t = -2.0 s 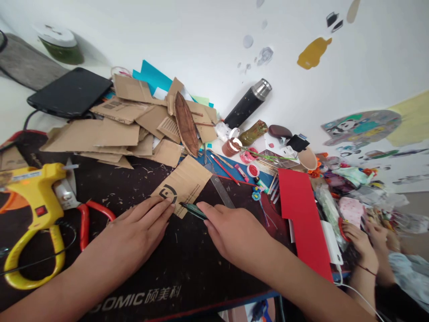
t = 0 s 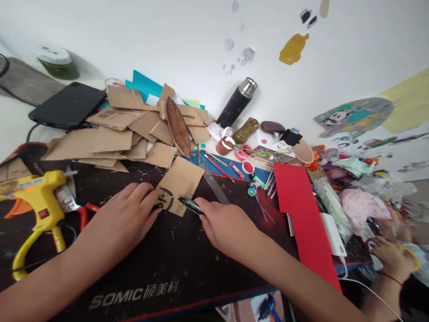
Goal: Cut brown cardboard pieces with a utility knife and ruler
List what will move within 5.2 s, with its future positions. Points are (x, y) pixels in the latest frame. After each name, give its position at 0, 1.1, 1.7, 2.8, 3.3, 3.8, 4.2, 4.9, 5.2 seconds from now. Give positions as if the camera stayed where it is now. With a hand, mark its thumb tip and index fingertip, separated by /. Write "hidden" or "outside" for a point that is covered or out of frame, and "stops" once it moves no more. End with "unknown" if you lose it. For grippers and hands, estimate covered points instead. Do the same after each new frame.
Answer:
dark green utility knife: (194, 207) (203, 206) (203, 205) (200, 205) (199, 205) (199, 206) (199, 205) (199, 206) (210, 199)
left hand: (158, 205)/(161, 193) (182, 211)/(182, 200) (184, 209)/(183, 199) (184, 209)/(182, 201) (184, 209)/(182, 201) (183, 208)/(181, 203) (183, 210)/(185, 203) (181, 209)/(184, 207) (182, 211)/(187, 202)
right hand: (204, 216)/(197, 203) (214, 216)/(206, 202) (213, 215)/(207, 202) (210, 218)/(204, 200) (210, 221)/(204, 200) (209, 221)/(204, 201) (209, 219)/(202, 200) (206, 217)/(203, 202) (216, 207)/(212, 199)

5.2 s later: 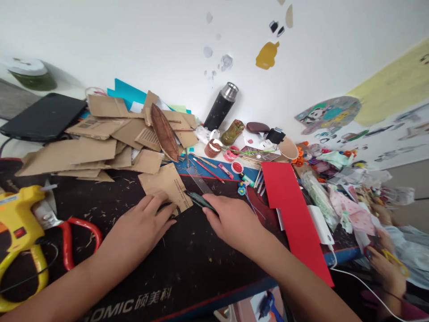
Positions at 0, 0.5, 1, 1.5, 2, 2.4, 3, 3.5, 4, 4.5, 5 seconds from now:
cardboard piece painted brown on one side: (166, 188) (167, 180) (168, 157) (183, 166) (181, 177) (180, 181) (179, 183) (182, 172) (183, 170) (179, 176) (181, 169)
dark green utility knife: (201, 201) (208, 192) (219, 198) (234, 206) stops
left hand: (173, 215)/(177, 207) (159, 213)/(170, 203) (138, 154)/(136, 160) (160, 166)/(158, 171) (164, 180)/(163, 182) (161, 186)/(167, 187) (159, 186)/(166, 184) (167, 180)/(162, 180) (177, 191)/(175, 189) (173, 195)/(174, 192) (177, 194)/(174, 189)
right hand: (206, 209)/(202, 202) (212, 197)/(210, 186) (192, 186)/(191, 178) (207, 161)/(200, 168) (206, 167)/(199, 176) (204, 170)/(200, 180) (201, 173)/(198, 184) (212, 169)/(203, 180) (186, 185)/(187, 191) (186, 189)/(188, 194) (186, 191)/(181, 192)

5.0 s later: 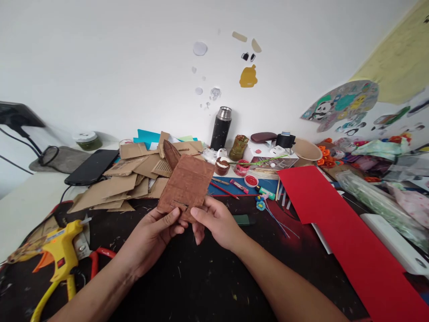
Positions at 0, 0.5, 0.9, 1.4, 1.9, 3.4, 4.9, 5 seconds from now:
cardboard piece painted brown on one side: (186, 188) (175, 201) (177, 191) (169, 199) (168, 199) (164, 199) stops
left hand: (183, 212)/(183, 209) (194, 226)/(189, 229) (191, 218)/(188, 215) (189, 215)/(186, 214) (190, 215)/(184, 216) (187, 210)/(183, 200) (186, 209)/(178, 198) (186, 209)/(176, 198)
right hand: (191, 209)/(191, 212) (195, 202)/(202, 208) (194, 203)/(197, 206) (190, 206)/(195, 211) (188, 207)/(195, 213) (187, 209)/(192, 213) stops

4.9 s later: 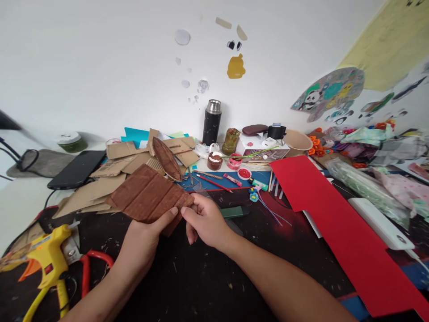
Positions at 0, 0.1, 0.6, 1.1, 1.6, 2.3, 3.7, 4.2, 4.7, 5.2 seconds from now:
cardboard piece painted brown on one side: (151, 198) (151, 198) (153, 198) (154, 198) (156, 197) (147, 229) (171, 238) stops
dark green utility knife: (231, 212) (231, 212) (231, 212) (231, 212) (231, 212) (206, 218) (204, 229) (196, 212) (188, 211) (186, 211)
left hand: (178, 205)/(170, 196) (178, 205)/(168, 195) (179, 205)/(170, 197) (179, 208)/(172, 198) (152, 192)/(165, 189) (151, 199)/(147, 198) (172, 242)/(180, 223) (171, 242)/(181, 223) (172, 242)/(182, 225) (168, 243)/(182, 227)
right hand: (177, 210)/(181, 211) (177, 210)/(181, 211) (177, 208)/(182, 210) (175, 209)/(180, 211) (179, 203)/(185, 205) (199, 210)/(203, 205) (196, 212)/(194, 223) (201, 220)/(189, 207) (196, 219)/(184, 207) (195, 217)/(185, 208)

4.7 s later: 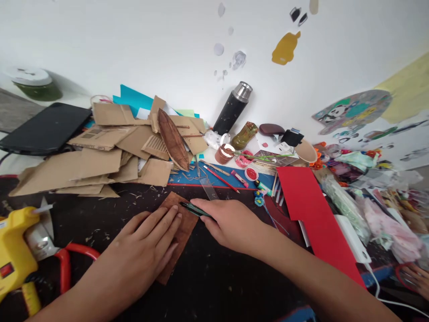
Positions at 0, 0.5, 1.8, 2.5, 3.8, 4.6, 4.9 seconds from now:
dark green utility knife: (198, 210) (194, 210) (198, 211) (198, 206) (182, 205) (189, 208) (199, 211)
left hand: (176, 243)/(185, 221) (171, 243)/(184, 223) (164, 245)/(184, 222) (167, 245)/(185, 222) (162, 248)/(184, 223) (164, 245)/(181, 222) (165, 245)/(181, 223)
right hand: (203, 218)/(189, 202) (202, 217)/(189, 203) (210, 217)/(199, 208) (209, 215)/(196, 203) (202, 217)/(188, 201) (208, 215)/(193, 206) (211, 218)/(198, 208)

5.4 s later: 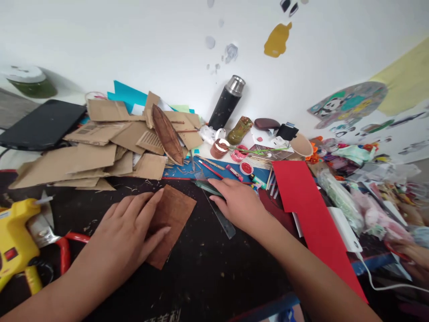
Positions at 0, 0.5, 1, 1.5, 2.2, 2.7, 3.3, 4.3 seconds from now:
cardboard piece painted brown on one side: (168, 224) (164, 225) (168, 232) (178, 204) (172, 186) (173, 193) (173, 183) (166, 181)
dark green utility knife: (209, 188) (218, 191) (228, 194) stops
left hand: (164, 223)/(163, 191) (160, 214)/(160, 179) (163, 223)/(168, 183) (170, 196)/(152, 162) (164, 175)/(156, 162) (165, 179)/(162, 166) (177, 203)/(180, 198) (176, 202)/(171, 203)
right hand: (213, 196)/(208, 182) (187, 197)/(185, 191) (180, 199)/(180, 193) (201, 185)/(204, 192) (201, 188)/(202, 193) (199, 196)/(196, 195) (193, 191)/(196, 196) (177, 207)/(177, 204)

